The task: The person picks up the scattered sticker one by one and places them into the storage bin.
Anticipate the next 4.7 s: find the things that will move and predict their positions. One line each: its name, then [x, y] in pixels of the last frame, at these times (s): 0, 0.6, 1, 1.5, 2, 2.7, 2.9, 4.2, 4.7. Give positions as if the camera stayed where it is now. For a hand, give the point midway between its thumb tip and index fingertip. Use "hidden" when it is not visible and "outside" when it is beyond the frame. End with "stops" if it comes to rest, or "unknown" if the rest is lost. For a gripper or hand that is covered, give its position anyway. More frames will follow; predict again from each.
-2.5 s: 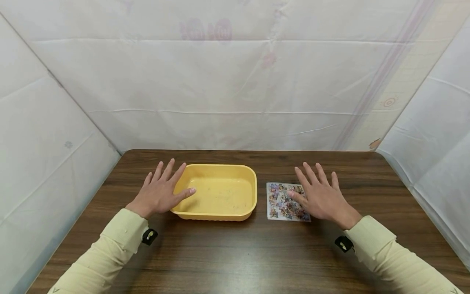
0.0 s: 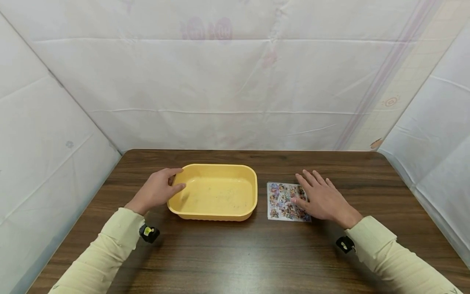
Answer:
right hand: [289, 187] [289, 188] [290, 187] [291, 189] [292, 189] [293, 187] [293, 187] [297, 185] [298, 180]

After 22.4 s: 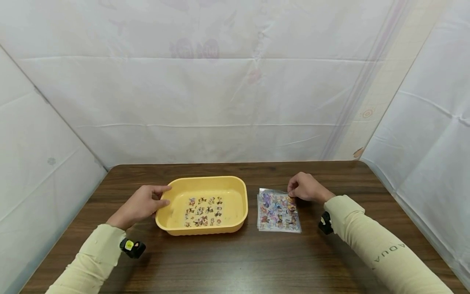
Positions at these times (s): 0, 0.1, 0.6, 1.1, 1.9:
right hand: [285, 195] [285, 193] [285, 186] stops

